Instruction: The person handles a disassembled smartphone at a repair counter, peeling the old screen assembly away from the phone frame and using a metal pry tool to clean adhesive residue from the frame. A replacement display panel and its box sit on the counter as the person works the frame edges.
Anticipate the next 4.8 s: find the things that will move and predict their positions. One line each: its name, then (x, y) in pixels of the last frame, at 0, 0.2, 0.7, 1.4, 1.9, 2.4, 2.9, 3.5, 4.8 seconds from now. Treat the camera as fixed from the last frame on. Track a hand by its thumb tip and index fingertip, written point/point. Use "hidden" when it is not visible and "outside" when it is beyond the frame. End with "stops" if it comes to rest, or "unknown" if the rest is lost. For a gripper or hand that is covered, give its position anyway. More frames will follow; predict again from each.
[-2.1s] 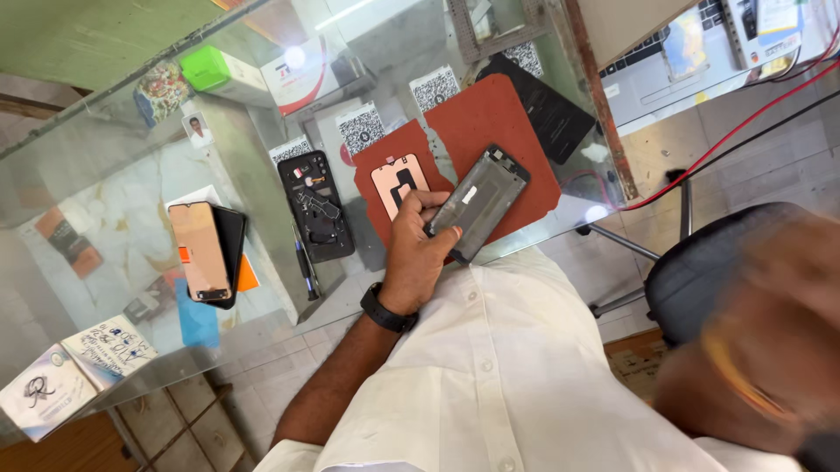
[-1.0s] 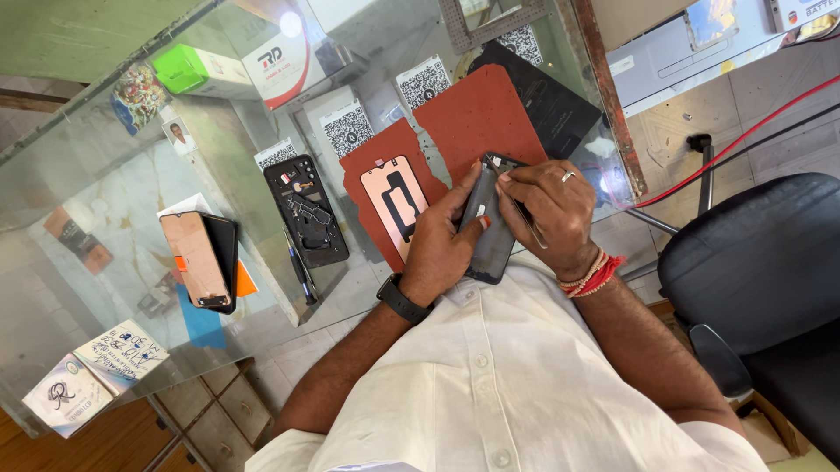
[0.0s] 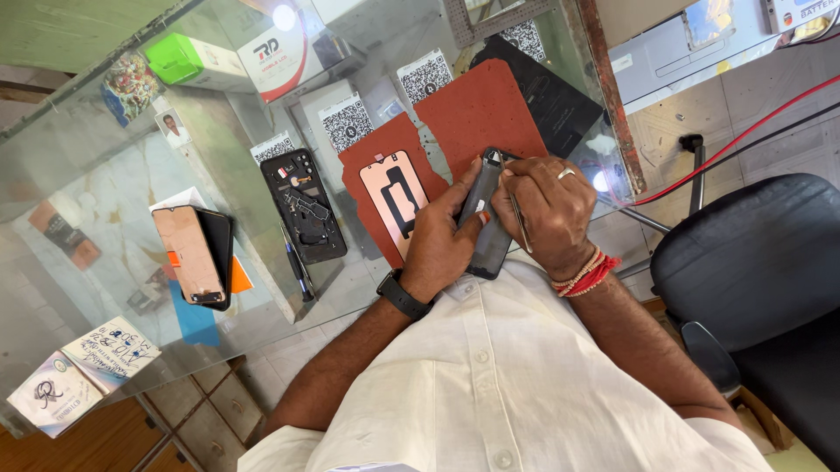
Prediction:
dark gray phone frame: (490, 215) (488, 215) (493, 214) (493, 214) (492, 213) (485, 216) (486, 214) (487, 212) (473, 220)
thin metal pry tool: (517, 212) (519, 218) (542, 227) (534, 222) (548, 228) (514, 219) (541, 231) (529, 221) (523, 235)
left hand: (484, 216)/(478, 157) (483, 216)/(477, 157) (485, 215)/(476, 157) (486, 213)/(476, 155) (481, 216)/(474, 159) (476, 217)/(468, 159) (478, 213)/(468, 156) (479, 215)/(470, 159) (463, 219)/(452, 163)
right hand: (499, 177)/(509, 182) (500, 181)/(510, 185) (527, 192)/(536, 197) (524, 193)/(534, 197) (521, 188)/(532, 195) (501, 192)/(506, 192) (520, 192)/(529, 195) (516, 187)/(523, 192) (500, 197)/(502, 201)

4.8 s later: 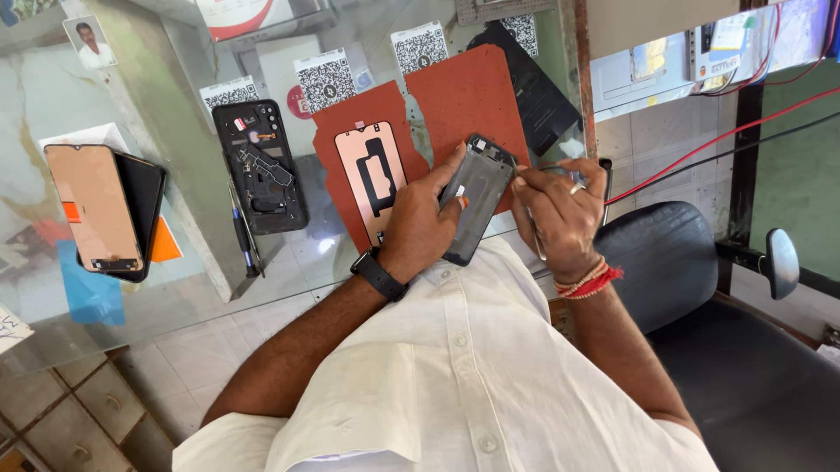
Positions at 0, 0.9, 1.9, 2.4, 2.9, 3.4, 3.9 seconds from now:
thin metal pry tool: (532, 219) (517, 203) (494, 200) (502, 203) (502, 200) (520, 188) (525, 188)
right hand: (511, 179)/(516, 182) (497, 170)/(504, 171) (474, 166)/(478, 170) (474, 171)/(481, 179) (479, 168)/(484, 174) (491, 164)/(496, 162) (498, 162)/(503, 161)

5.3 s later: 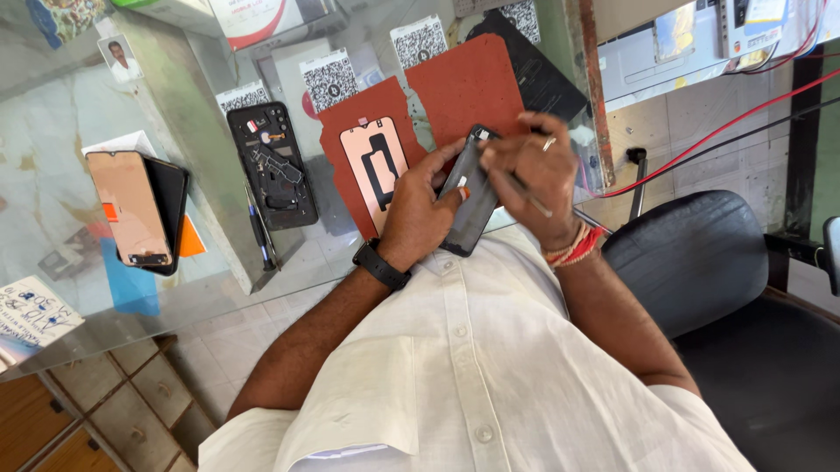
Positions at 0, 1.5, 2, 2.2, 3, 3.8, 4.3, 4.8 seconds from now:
dark gray phone frame: (474, 191) (476, 191) (473, 194) (469, 195) (464, 198) (463, 199) (461, 201) (457, 205)
thin metal pry tool: (520, 186) (531, 163) (515, 165) (501, 165) (499, 171) (506, 156) (504, 146) (470, 188)
left hand: (465, 192)/(464, 140) (466, 192)/(466, 140) (463, 195)/(462, 145) (463, 195)/(461, 142) (460, 198)/(457, 148) (456, 200)/(453, 150) (451, 206)/(449, 152) (454, 210)/(448, 151)
right hand: (484, 160)/(489, 170) (490, 149)/(495, 148) (476, 163)/(480, 159) (468, 166)/(473, 160) (468, 166)/(474, 161) (472, 149)/(474, 147) (460, 153)/(461, 155) (444, 178)/(445, 177)

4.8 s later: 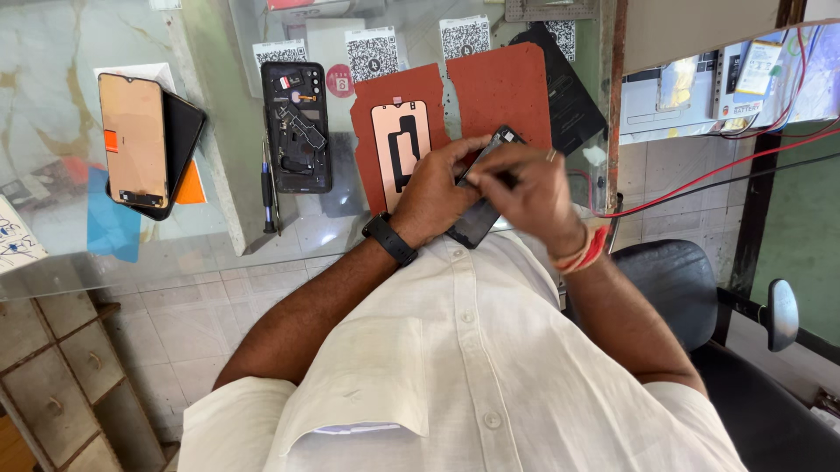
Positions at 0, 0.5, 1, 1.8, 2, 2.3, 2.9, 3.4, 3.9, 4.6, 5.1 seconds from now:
thin metal pry tool: (509, 172) (551, 130) (575, 161) (564, 192) (585, 176) (561, 163) (560, 143) (563, 140) (562, 147) (549, 183) (541, 160)
left hand: (485, 193)/(489, 137) (485, 189)/(491, 139) (492, 191)/(496, 143) (496, 200)/(488, 166) (498, 196)/(492, 161) (498, 193)/(495, 158) (495, 193)/(493, 159) stops
right hand: (486, 158)/(487, 158) (509, 132)/(512, 132) (533, 147)/(534, 147) (535, 160)/(527, 139) (542, 158)/(530, 140) (520, 158)/(527, 149) (516, 145)/(522, 142) (518, 143)/(523, 141) (516, 150)/(516, 150) (521, 163)/(524, 155) (518, 169)/(509, 156)

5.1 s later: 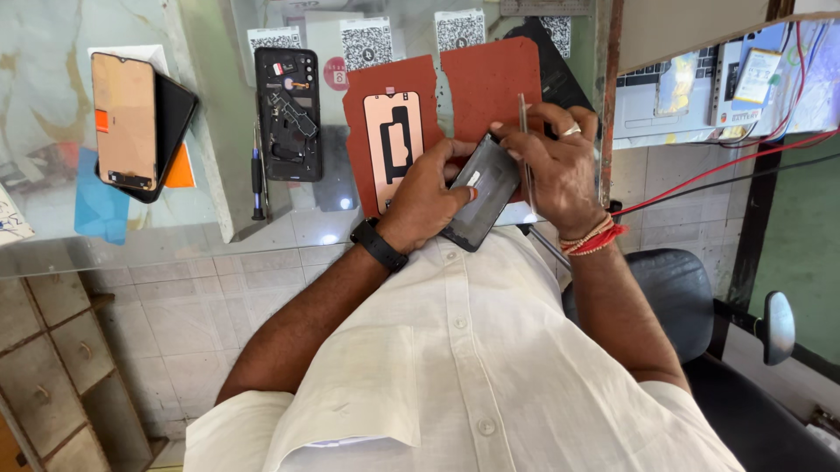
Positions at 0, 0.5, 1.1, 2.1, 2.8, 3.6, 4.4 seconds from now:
thin metal pry tool: (526, 147) (564, 161) (552, 149) (540, 94) (541, 117) (554, 174) (523, 222)
left hand: (474, 193)/(476, 152) (473, 189)/(473, 155) (473, 183)/(478, 142) (470, 182)/(477, 139) (475, 184)/(481, 142) (475, 184)/(486, 143) (444, 125)/(489, 139)
right hand: (503, 156)/(494, 142) (527, 146)/(519, 119) (515, 141)/(521, 135) (507, 98)/(515, 101) (511, 110)/(518, 118) (514, 151)/(524, 163) (482, 203)/(496, 209)

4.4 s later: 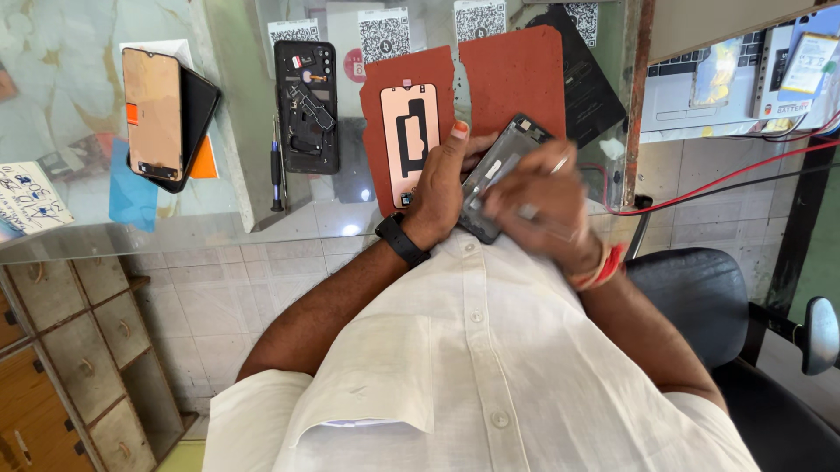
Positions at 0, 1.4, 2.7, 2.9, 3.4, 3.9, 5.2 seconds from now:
dark gray phone frame: (503, 178) (514, 129) (512, 167) stops
thin metal pry tool: (535, 220) (634, 161) (548, 141) (550, 140) (554, 139) (559, 137) (588, 162)
left hand: (455, 120)/(504, 134) (502, 151)/(528, 98) (503, 147)/(495, 130) (503, 147)/(494, 129) (502, 148)/(493, 128) (504, 146)/(497, 129) (508, 151)/(499, 133)
right hand: (493, 200)/(507, 207) (618, 141)/(616, 129) (528, 124)/(541, 126) (531, 119)/(544, 123) (536, 120)/(549, 126) (539, 116)/(546, 119) (571, 129)/(582, 136)

